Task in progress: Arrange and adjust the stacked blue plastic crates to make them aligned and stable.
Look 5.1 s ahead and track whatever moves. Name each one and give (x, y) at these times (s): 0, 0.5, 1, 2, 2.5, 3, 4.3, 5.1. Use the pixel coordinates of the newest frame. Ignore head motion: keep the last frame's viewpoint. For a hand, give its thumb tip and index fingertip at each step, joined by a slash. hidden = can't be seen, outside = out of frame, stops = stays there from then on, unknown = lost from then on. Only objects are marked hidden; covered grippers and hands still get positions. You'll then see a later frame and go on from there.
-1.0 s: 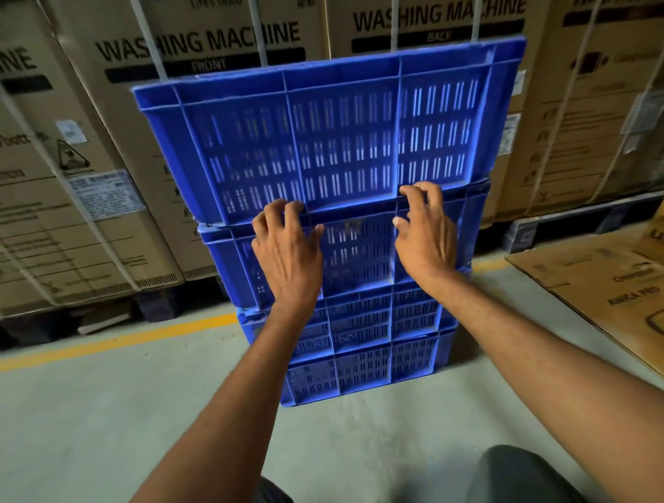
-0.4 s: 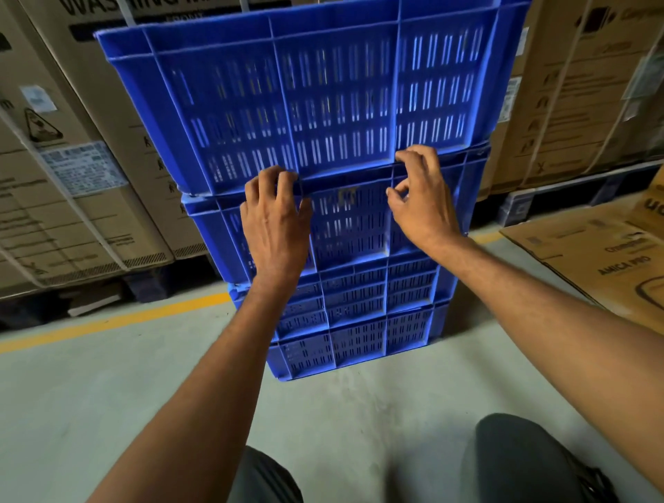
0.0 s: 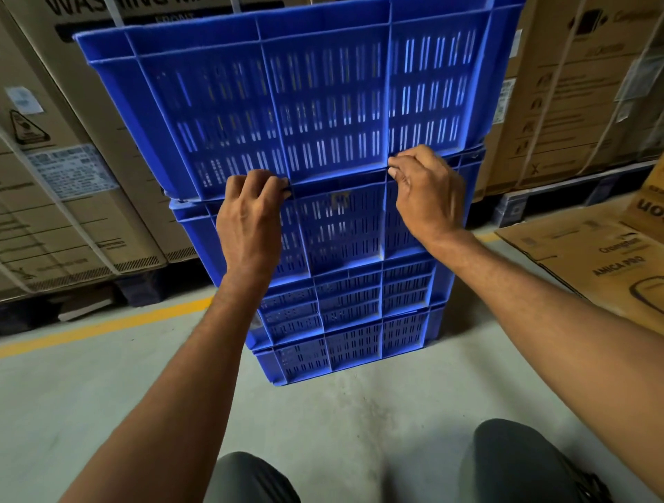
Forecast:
blue plastic crate: (320, 99) (321, 99) (325, 100) (330, 99) (309, 121) (244, 144) (194, 103) (193, 130)
left hand: (275, 189)/(272, 186) (273, 189)/(266, 190) (267, 194)/(258, 192) (181, 215)/(166, 193) (173, 213)/(169, 197) (200, 253)/(188, 232) (177, 231)/(174, 196) (200, 239)/(176, 209)
right hand: (397, 167)/(395, 160) (409, 165)/(402, 160) (405, 170)/(394, 160) (329, 192)/(320, 170) (246, 211)/(234, 186) (219, 215)/(244, 193) (190, 222)/(180, 190) (190, 227)/(174, 189)

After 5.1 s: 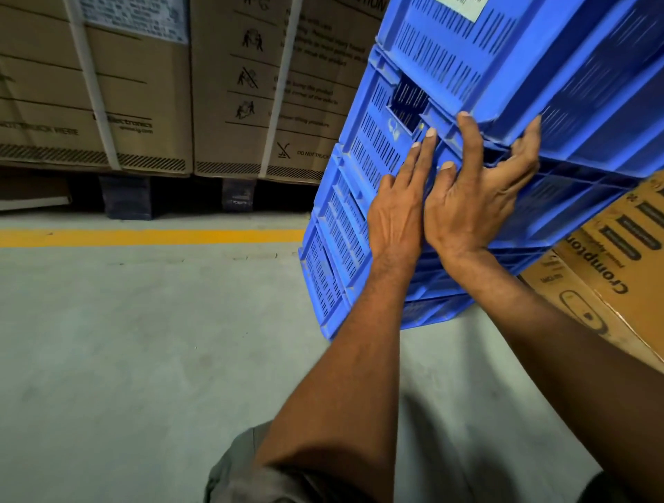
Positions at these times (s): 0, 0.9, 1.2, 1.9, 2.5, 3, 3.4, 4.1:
blue plastic crate: (539, 57) (502, 97) (566, 80) outside outside (596, 29) (587, 31) outside
left hand: (426, 181)/(417, 136) (401, 239)/(400, 193) (401, 214)/(397, 186) outside outside outside outside outside
right hand: (463, 169)/(472, 118) (460, 173)/(481, 117) (462, 178)/(489, 129) (649, 48)/outside outside (507, 136)/(456, 83) (504, 136)/(453, 87) outside

